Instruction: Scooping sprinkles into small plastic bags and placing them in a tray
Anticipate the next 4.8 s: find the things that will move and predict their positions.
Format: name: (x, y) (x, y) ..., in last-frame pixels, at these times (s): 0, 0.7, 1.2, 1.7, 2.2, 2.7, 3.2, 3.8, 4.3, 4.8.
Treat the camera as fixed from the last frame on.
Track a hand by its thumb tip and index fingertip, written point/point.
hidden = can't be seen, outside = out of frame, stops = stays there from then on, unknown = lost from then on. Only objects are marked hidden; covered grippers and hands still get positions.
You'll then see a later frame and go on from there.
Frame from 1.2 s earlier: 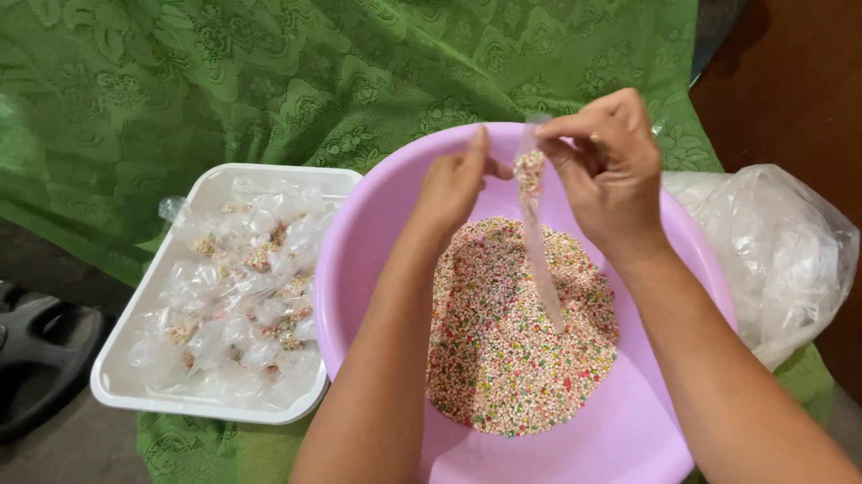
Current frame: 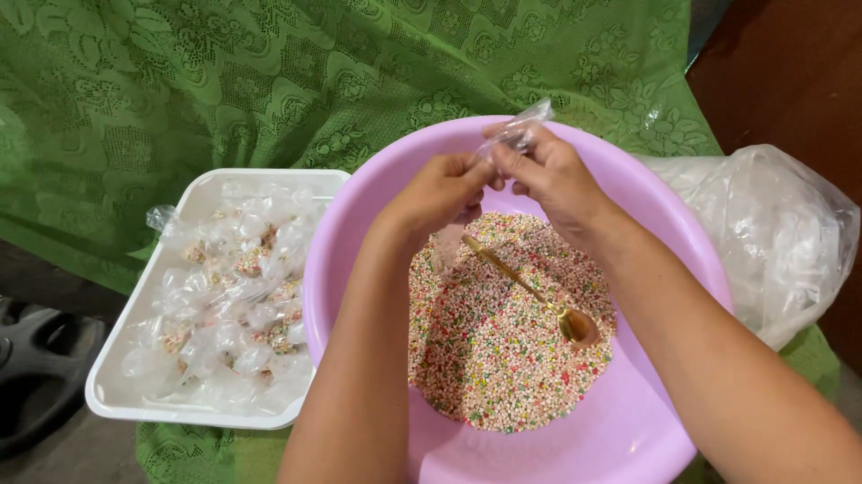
small plastic bag of sprinkles: (490, 155) (498, 161) (484, 161) (509, 150) (228, 212) hidden hidden hidden hidden hidden
empty narrow clear plastic bag: hidden hidden hidden hidden hidden hidden (501, 156) (465, 167) (497, 170) (490, 172)
left hand: (495, 157)/(499, 185) (474, 123)/(480, 126) (479, 148)/(476, 137) (520, 167)/(515, 167) (220, 170)/(207, 178) (268, 240)/(237, 216) (497, 158)/(504, 155) (411, 154)/(408, 112) (481, 158)/(457, 127) (471, 125)/(476, 120)
right hand: (492, 143)/(486, 135) (483, 203)/(475, 200) (501, 148)/(541, 104) (522, 146)/(520, 139) (753, 130)/(745, 133) (755, 251)/(739, 247) (529, 162)/(530, 139) (547, 206)/(541, 208) (487, 179)/(487, 157) (472, 188)/(478, 164)

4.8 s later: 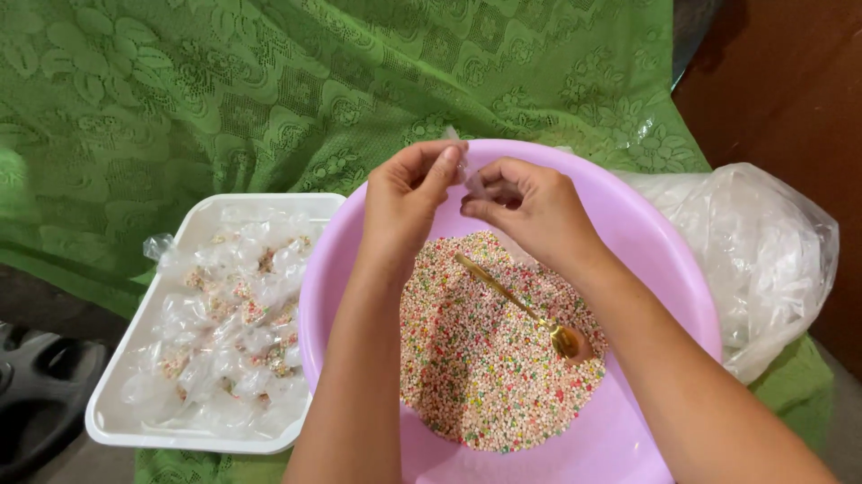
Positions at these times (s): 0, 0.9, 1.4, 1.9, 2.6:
empty narrow clear plastic bag: (478, 195) (387, 221) (425, 263) (409, 299) (418, 292)
gold spoon: (529, 311) (529, 313) (533, 233) (495, 248) (584, 154)
left hand: (458, 151)/(463, 147) (283, 118)/(294, 116) (449, 174)/(436, 165) (434, 172)/(453, 208) (456, 181)/(462, 232)
right hand: (461, 211)/(466, 188) (479, 286)/(484, 262) (522, 176)/(522, 187) (505, 214)/(500, 228) (636, 119)/(632, 128)

